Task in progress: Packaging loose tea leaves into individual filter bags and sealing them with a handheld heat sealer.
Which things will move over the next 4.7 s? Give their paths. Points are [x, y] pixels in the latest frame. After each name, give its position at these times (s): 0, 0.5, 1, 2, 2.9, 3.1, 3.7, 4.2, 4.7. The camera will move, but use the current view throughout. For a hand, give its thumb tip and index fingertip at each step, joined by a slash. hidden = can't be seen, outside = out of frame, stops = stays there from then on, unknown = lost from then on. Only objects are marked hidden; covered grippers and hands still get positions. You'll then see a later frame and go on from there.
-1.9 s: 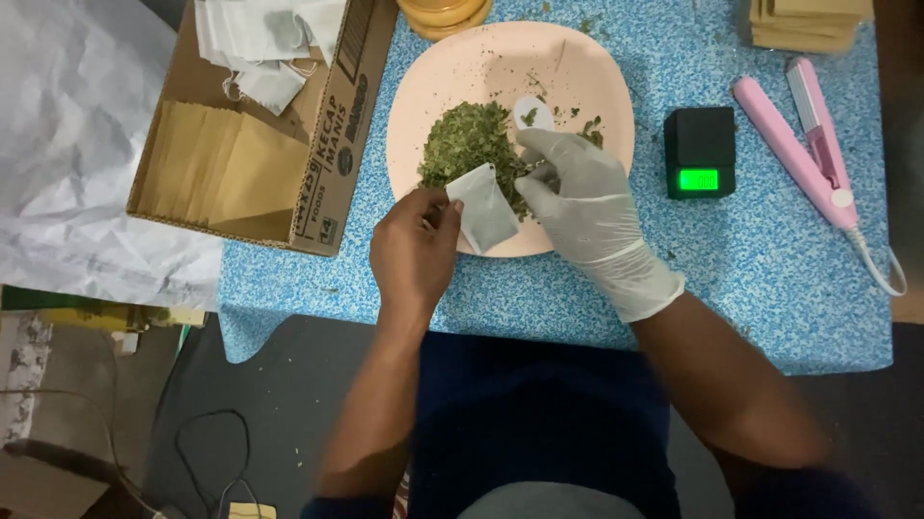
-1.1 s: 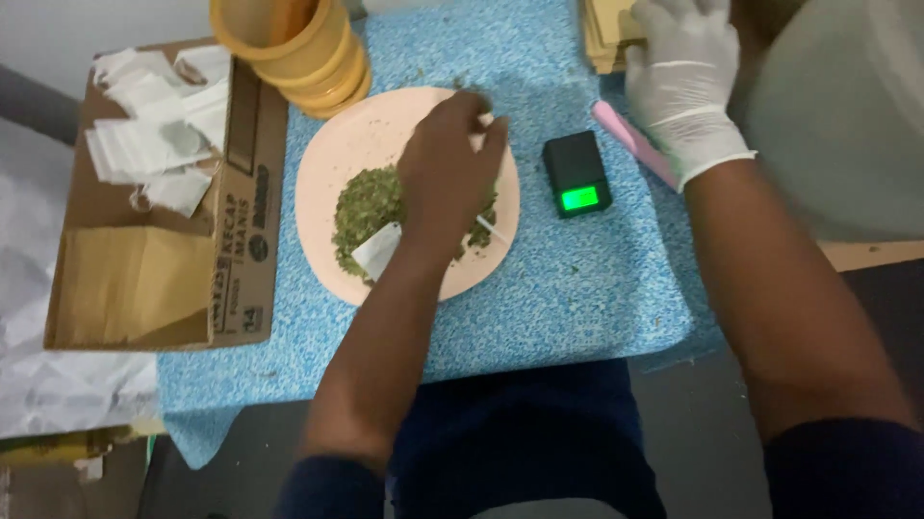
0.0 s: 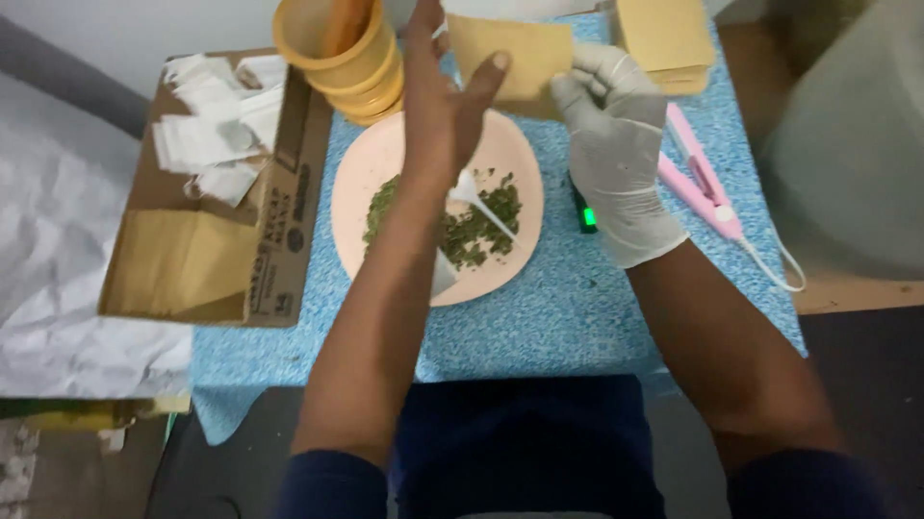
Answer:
brown kraft paper pouch: [511, 63] [361, 141] [373, 146] [333, 124] [340, 106] stops
left hand: [498, 56]/outside [357, 141]/[325, 91] [417, 170]/[384, 96] [392, 162]/[375, 124] [386, 165]/[364, 127] [385, 165]/[364, 126] [384, 165]/[366, 129] [384, 162]/[372, 136] [378, 159]/[369, 134]
right hand: [557, 76]/[550, 51] [422, 132]/[429, 96] [413, 150]/[422, 112] [403, 154]/[393, 135] [387, 169]/[398, 146] [390, 170]/[399, 149] [400, 163]/[401, 143] [406, 160]/[394, 163] [403, 161]/[392, 158]

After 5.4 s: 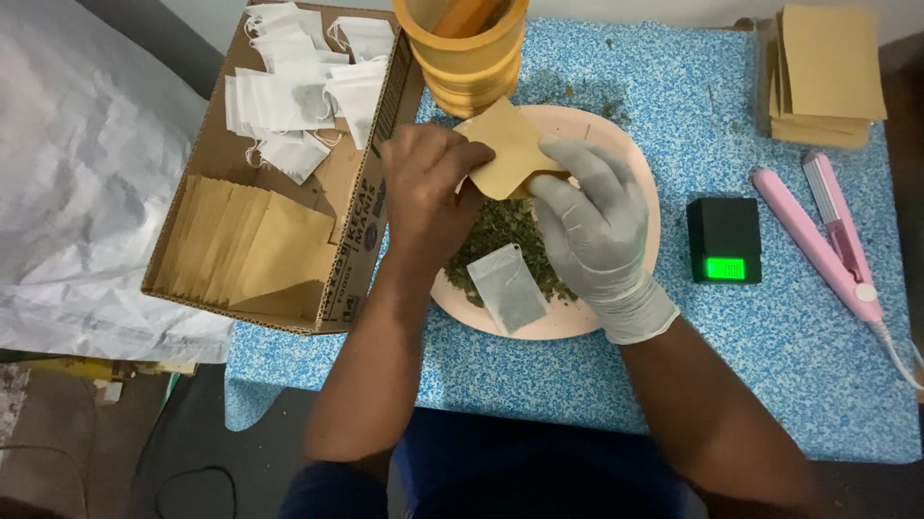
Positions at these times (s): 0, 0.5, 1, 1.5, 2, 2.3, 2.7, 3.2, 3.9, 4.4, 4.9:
brown kraft paper pouch: [505, 148] [506, 176] [507, 183] [519, 188] [520, 188] [518, 186] [521, 211] [507, 190] [518, 217] [518, 223] [518, 231]
left hand: [481, 154]/[489, 155] [500, 175]/[513, 156] [479, 173]/[501, 155] [485, 172]/[506, 160] [461, 159]/[496, 140] [462, 165]/[505, 136] [516, 248]/[544, 156] [495, 217]/[523, 141] [496, 247]/[547, 172] [486, 248]/[538, 171] [492, 259]/[540, 177]
right hand: [535, 174]/[532, 177] [513, 195]/[523, 200] [527, 192]/[532, 192] [528, 186]/[554, 207] [533, 184]/[543, 196] [532, 171]/[542, 183] [540, 175]/[536, 195] [523, 202]/[537, 205] [529, 223]/[537, 227] [507, 241]/[521, 236] [515, 242]/[528, 236]

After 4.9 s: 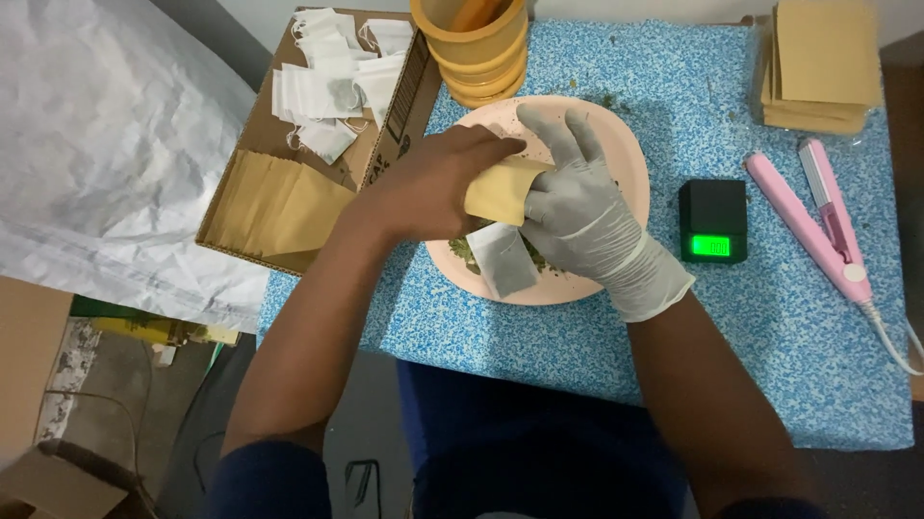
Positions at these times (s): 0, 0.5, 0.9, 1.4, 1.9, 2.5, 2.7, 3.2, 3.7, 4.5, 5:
white filled tea filter bag: [502, 259] [502, 259] [502, 259] [503, 260] [511, 264] [526, 256] [543, 216] [584, 148] [575, 154] [574, 154] [566, 159]
brown kraft paper pouch: [502, 190] [489, 188] [461, 151] [456, 154] [461, 155] [473, 160] [483, 164] [495, 163] [498, 164] stops
left hand: [482, 219]/[526, 145] [479, 217]/[513, 153] [465, 175]/[470, 113] [476, 171]/[448, 109] [481, 178]/[451, 111] [482, 186]/[467, 114] [482, 186]/[479, 120] [495, 185]/[483, 116] [489, 192]/[486, 120] [498, 197]/[493, 119] [496, 201]/[492, 119]
right hand: [496, 196]/[507, 192] [529, 197]/[522, 209] [527, 180]/[515, 175] [480, 243]/[474, 229] [486, 236]/[487, 227] [529, 227]/[516, 230] [551, 202]/[549, 199] [609, 135]/[615, 120] [593, 136]/[599, 133] [590, 139]/[595, 131] [579, 151]/[588, 143]

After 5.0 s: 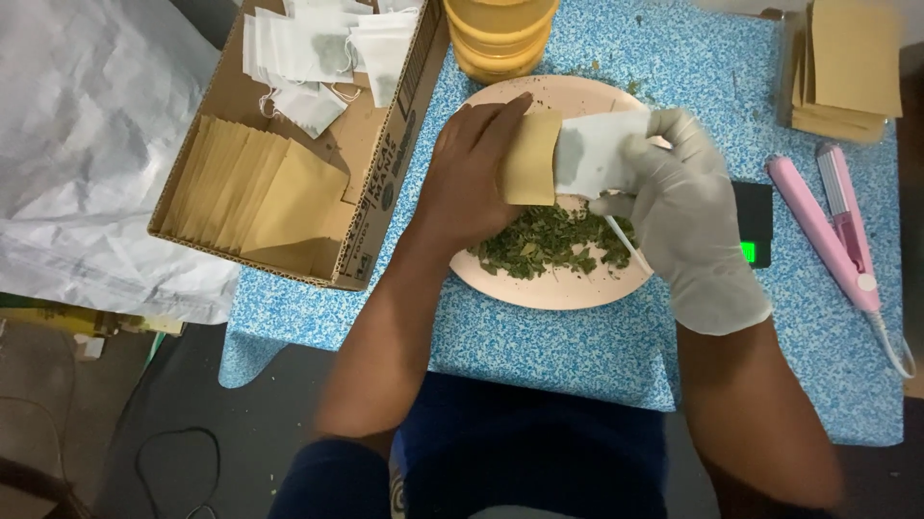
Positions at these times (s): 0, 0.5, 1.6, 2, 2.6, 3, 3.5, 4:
white filled tea filter bag: [599, 153] [589, 164] [580, 171] [576, 173] [573, 175] [567, 185] [564, 212] hidden
brown kraft paper pouch: [530, 159] [534, 163] [540, 168] [542, 171] [542, 173] [538, 178] [541, 196] [539, 214]
left hand: [514, 194]/[524, 102] [513, 189]/[530, 106] [522, 200]/[538, 113] [525, 204]/[540, 112] [521, 214]/[547, 112] [538, 213]/[553, 126] [539, 233]/[566, 154] [545, 241]/[578, 180]
right hand: [628, 147]/[639, 139] [596, 169]/[614, 131] [578, 154]/[595, 122] [581, 156]/[596, 124] [604, 154]/[596, 135] [584, 180]/[577, 173] [583, 190]/[579, 197] [572, 188]/[593, 219]

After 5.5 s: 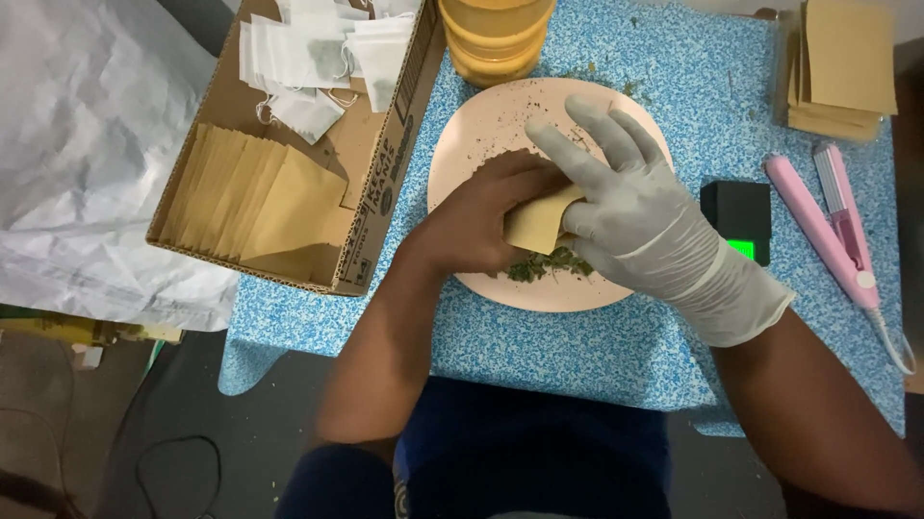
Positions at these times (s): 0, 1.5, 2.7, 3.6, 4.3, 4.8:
brown kraft paper pouch: [540, 221] [542, 217] [525, 161] [522, 159] [542, 142] [556, 171]
left hand: [556, 251]/[580, 178] [550, 248]/[585, 174] [525, 196]/[539, 95] [533, 192]/[527, 92] [567, 196]/[507, 75] [543, 170]/[538, 150]
right hand: [561, 206]/[588, 220] [552, 214]/[589, 224] [594, 194]/[593, 179] [599, 193]/[588, 165] [587, 165]/[602, 120] [589, 164]/[635, 103]

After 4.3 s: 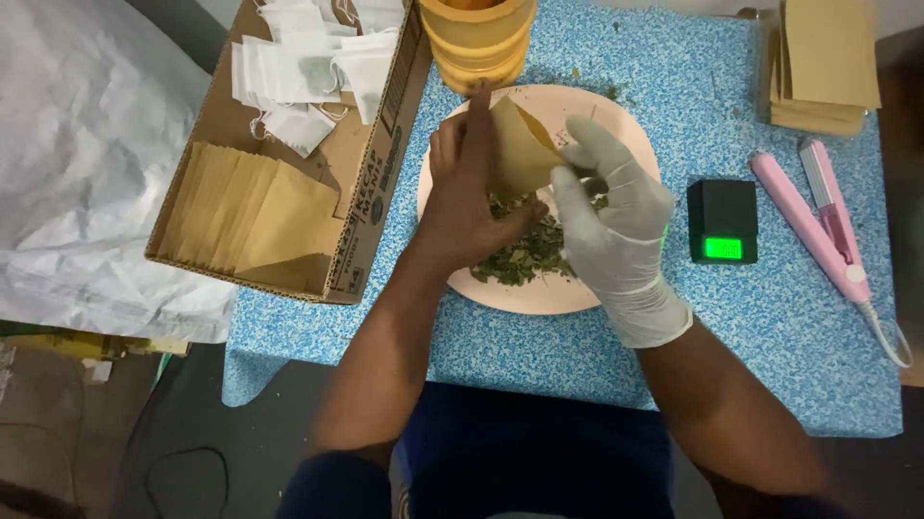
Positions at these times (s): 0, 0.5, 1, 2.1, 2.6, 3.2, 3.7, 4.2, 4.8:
brown kraft paper pouch: [521, 148] [536, 176] [543, 180] [542, 173] [664, 203] [704, 219] [714, 238] stops
pink handheld heat sealer: [819, 219] [819, 219] [819, 219] [839, 200] [823, 214] [913, 258] [817, 249] [802, 247] [803, 247]
left hand: [549, 200]/[484, 85] [523, 175]/[518, 156] [534, 177]/[530, 150] [532, 149]/[505, 175] [648, 174]/[618, 197] [697, 200]/[686, 207] [698, 213]/[705, 206] [702, 214]/[702, 219] [703, 216]/[706, 210]
right hand: [566, 169]/[577, 125] [568, 168]/[608, 108] [565, 171]/[612, 104] [820, 213]/[852, 191] [782, 220]/[841, 194] [826, 290]/outside [762, 275]/[825, 211] [762, 267]/[804, 208] [764, 265]/[801, 212]

